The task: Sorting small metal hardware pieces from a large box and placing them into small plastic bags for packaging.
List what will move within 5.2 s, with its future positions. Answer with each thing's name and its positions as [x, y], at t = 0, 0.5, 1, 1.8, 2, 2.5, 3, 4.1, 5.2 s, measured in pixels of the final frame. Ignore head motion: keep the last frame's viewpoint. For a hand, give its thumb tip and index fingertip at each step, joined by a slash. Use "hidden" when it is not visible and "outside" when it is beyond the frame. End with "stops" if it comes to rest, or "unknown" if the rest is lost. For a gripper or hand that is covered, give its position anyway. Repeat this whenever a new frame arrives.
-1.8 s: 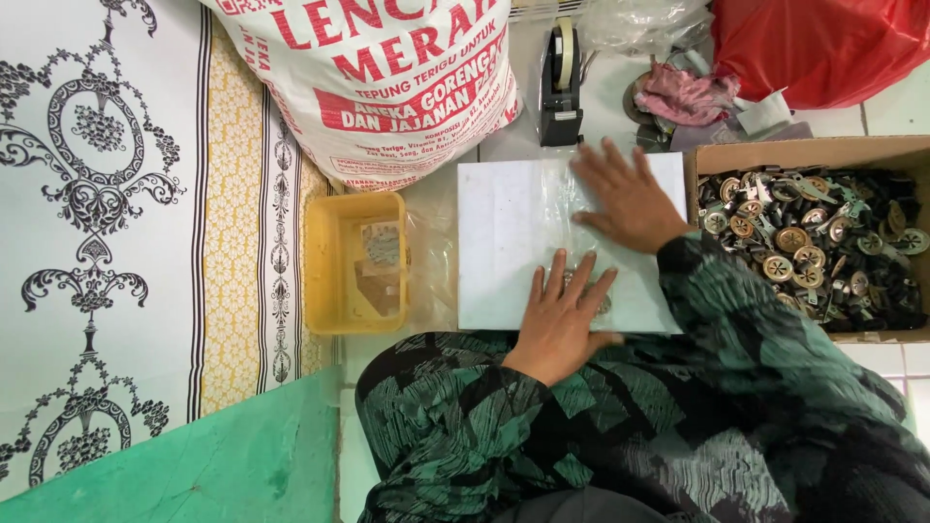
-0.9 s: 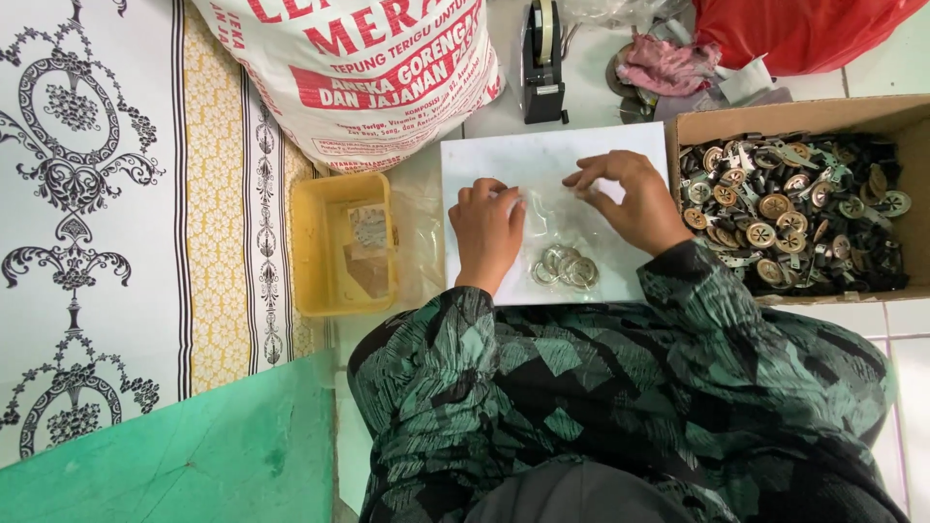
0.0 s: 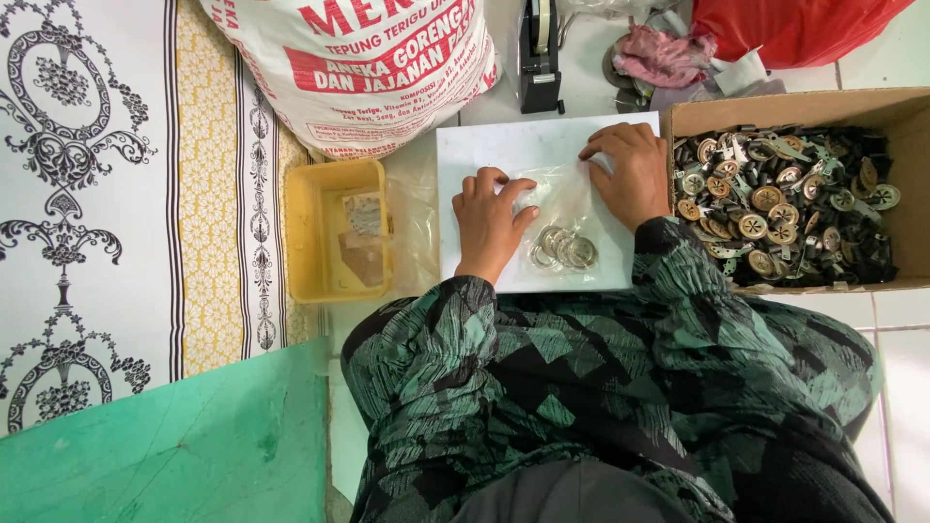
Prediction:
left hand: [532, 210]/[529, 187] [534, 210]/[530, 187] [532, 200]/[525, 173] [534, 210]/[530, 203] [532, 210]/[530, 178] [526, 219]/[535, 218] [549, 261]/[558, 228] [550, 234]/[552, 229] [544, 234]/[547, 229]
right hand: [593, 163]/[586, 157] [578, 185]/[576, 152] [575, 190]/[572, 173] [577, 202]/[579, 186] [578, 202]/[581, 188] [582, 218]/[582, 216] [595, 239]/[578, 228] [549, 63]/[560, 65] [546, 84]/[568, 73]

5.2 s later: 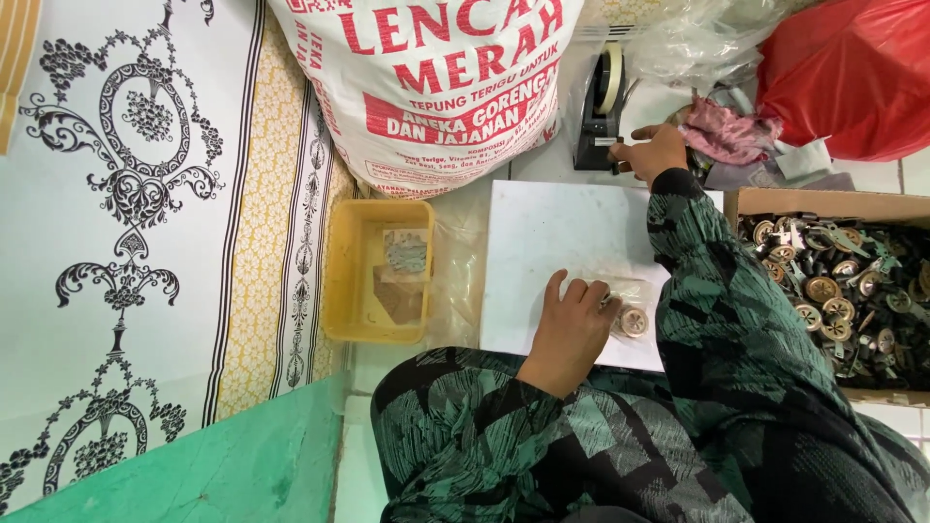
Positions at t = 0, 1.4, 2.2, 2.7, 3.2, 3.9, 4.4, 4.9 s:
small clear plastic bag of metal wheels: [625, 312] [622, 314] [619, 313] [625, 316] [635, 319] [590, 346] [626, 347] [624, 338]
strip of clear tape: [606, 142] [619, 294] [613, 287] [614, 290] hidden hidden hidden hidden
left hand: [607, 309]/[612, 305] [606, 333]/[612, 310] [607, 334]/[614, 309] [606, 336]/[612, 312] [629, 333]/[632, 319] [580, 334]/[579, 318] [571, 356]/[553, 316] [588, 339]/[567, 305]
right hand: [615, 149]/[636, 140] [658, 302]/[655, 289] [632, 305]/[644, 296] [656, 315]/[636, 306] [680, 336]/[679, 298] [621, 385]/[624, 346] [683, 332]/[687, 312] [665, 350]/[685, 322]

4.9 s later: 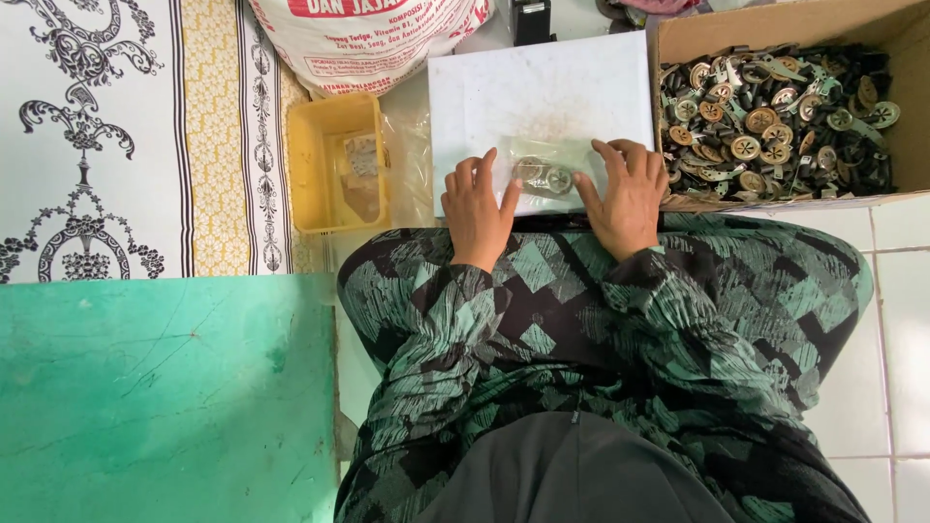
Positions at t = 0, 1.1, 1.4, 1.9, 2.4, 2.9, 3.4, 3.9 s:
small clear plastic bag of metal wheels: [545, 171] [552, 181] [550, 168] [548, 168] [546, 171] [549, 171] [534, 185] [348, 167]
left hand: [513, 180]/[491, 152] [535, 178]/[534, 171] [528, 171]/[532, 171] [534, 162]/[535, 158] [528, 167]/[520, 159] [546, 179]/[529, 143] [521, 175]/[521, 167] [320, 155]/[329, 149]
right hand: [580, 173]/[597, 145] [572, 165]/[573, 161] [570, 169]/[576, 153] [562, 179]/[564, 157] [555, 178]/[557, 161] [572, 162]/[583, 142] [560, 151]/[558, 148] [363, 138]/[358, 124]

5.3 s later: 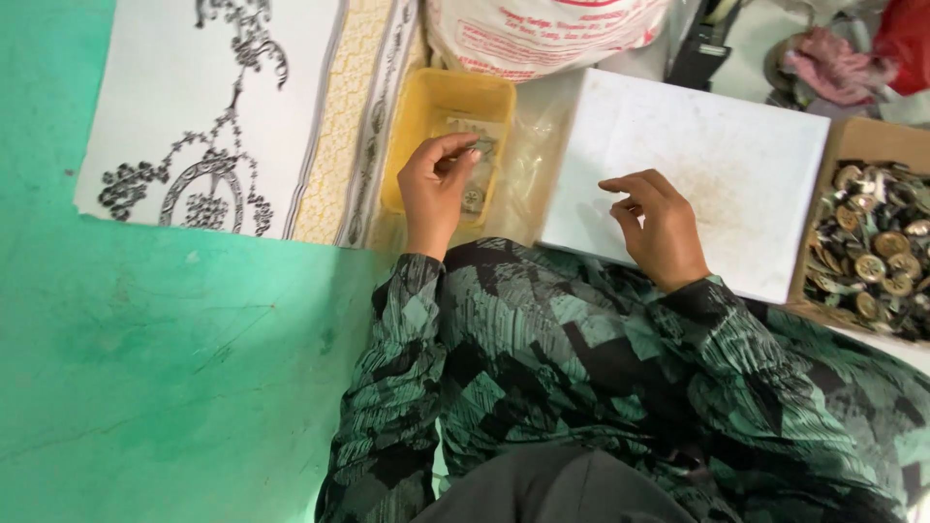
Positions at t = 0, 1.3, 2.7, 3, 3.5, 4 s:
left hand: [473, 147]/[473, 135] [827, 259]/[845, 252] [811, 236]/[819, 230] [895, 196]/[901, 195] [919, 211]/[924, 205] [906, 213]/[914, 205]
right hand: [618, 207]/[604, 185] [903, 254]/[885, 240] outside/[926, 236] [893, 249]/[870, 239] [854, 262]/[871, 253] [857, 255]/[860, 237]

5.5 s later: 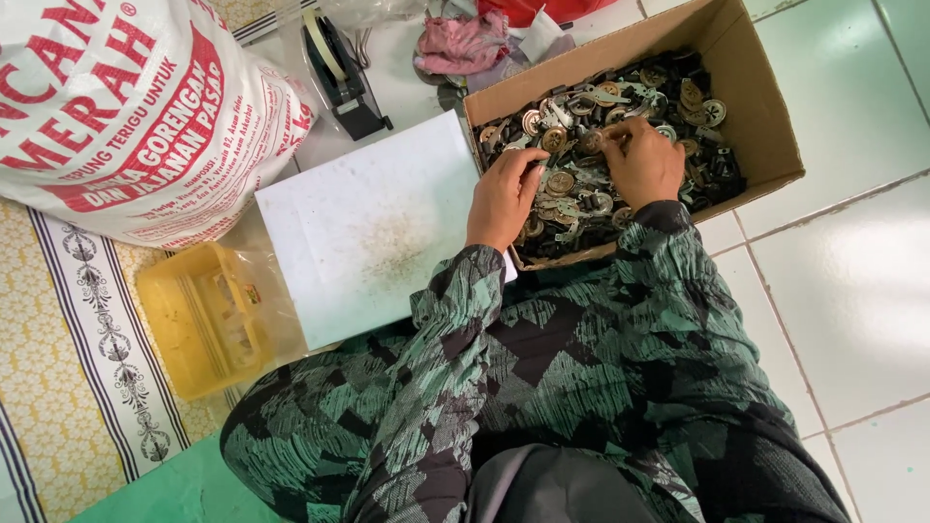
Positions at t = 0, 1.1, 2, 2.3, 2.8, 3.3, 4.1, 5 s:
small black hardware piece: hidden hidden hidden hidden [552, 140] [486, 177] [376, 236] [379, 247]
small metal wheel piece: hidden hidden [595, 148] [620, 133] [594, 136] [537, 180] [389, 243] [418, 251]
left hand: [537, 164]/[544, 150] [570, 193]/[574, 190] [578, 147]/[575, 144] [559, 150]/[567, 145] [538, 156]/[553, 137] [424, 237]/[431, 212] [375, 251]/[370, 234] [378, 256]/[378, 244]
right hand: [606, 141]/[615, 138] [620, 184]/[620, 185] [602, 149]/[594, 140] [646, 125]/[624, 118] [611, 143]/[602, 124] [541, 190]/[535, 171] [396, 247]/[391, 235] [401, 259]/[400, 251]

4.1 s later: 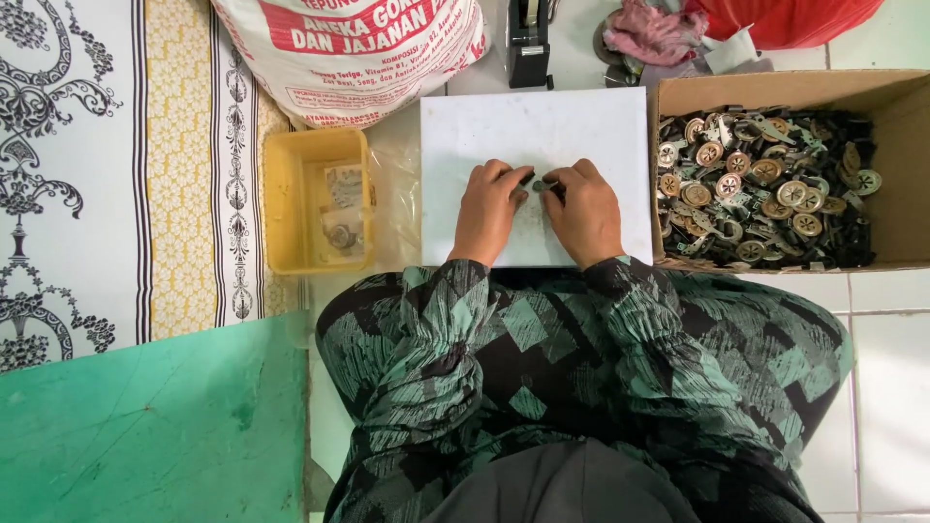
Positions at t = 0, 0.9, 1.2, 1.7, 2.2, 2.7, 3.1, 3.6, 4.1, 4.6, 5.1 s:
small metal wheel piece: [546, 186] [590, 199] [715, 182] hidden hidden hidden hidden hidden hidden hidden hidden
left hand: [525, 190]/[527, 171] [534, 194]/[540, 182] [546, 197]/[549, 173] [721, 190]/[736, 174] [671, 202]/[686, 191] [750, 168]/[739, 160] [741, 159]/[738, 155] [734, 163]/[727, 159] [736, 161]/[740, 154] [735, 161]/[740, 152] [737, 152]/[730, 147]
right hand: [551, 192]/[552, 179] [570, 201]/[570, 194] [699, 183]/[697, 173] [730, 198]/[727, 193] [710, 211]/[709, 207] [748, 174]/[752, 163] [833, 151]/[818, 145] [799, 151]/[785, 157] [703, 213]/[698, 201] [854, 157]/[840, 169] [754, 168]/[755, 165]

